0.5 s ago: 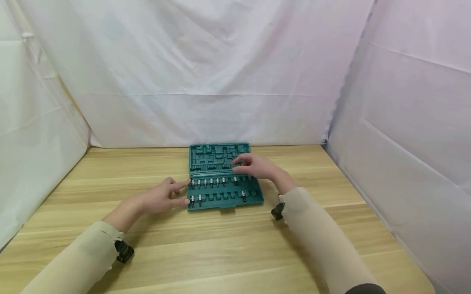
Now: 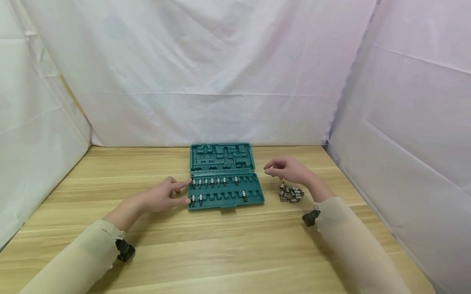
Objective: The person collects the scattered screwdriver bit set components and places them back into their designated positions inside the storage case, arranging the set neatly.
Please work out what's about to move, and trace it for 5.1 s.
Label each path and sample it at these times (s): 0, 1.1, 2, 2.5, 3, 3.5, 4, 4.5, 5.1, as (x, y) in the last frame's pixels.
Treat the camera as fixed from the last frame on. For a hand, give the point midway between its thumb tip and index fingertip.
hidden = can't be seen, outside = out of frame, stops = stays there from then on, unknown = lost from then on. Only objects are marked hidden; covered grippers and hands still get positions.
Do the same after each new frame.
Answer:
silver screwdriver bit socket: hidden (292, 199) (289, 197) (274, 180) (258, 170) (242, 170) (233, 175) (231, 176) (230, 179)
right hand: (266, 171) (295, 203) (293, 201) (274, 180) (258, 170) (243, 170) (233, 176) (230, 177) (229, 179)

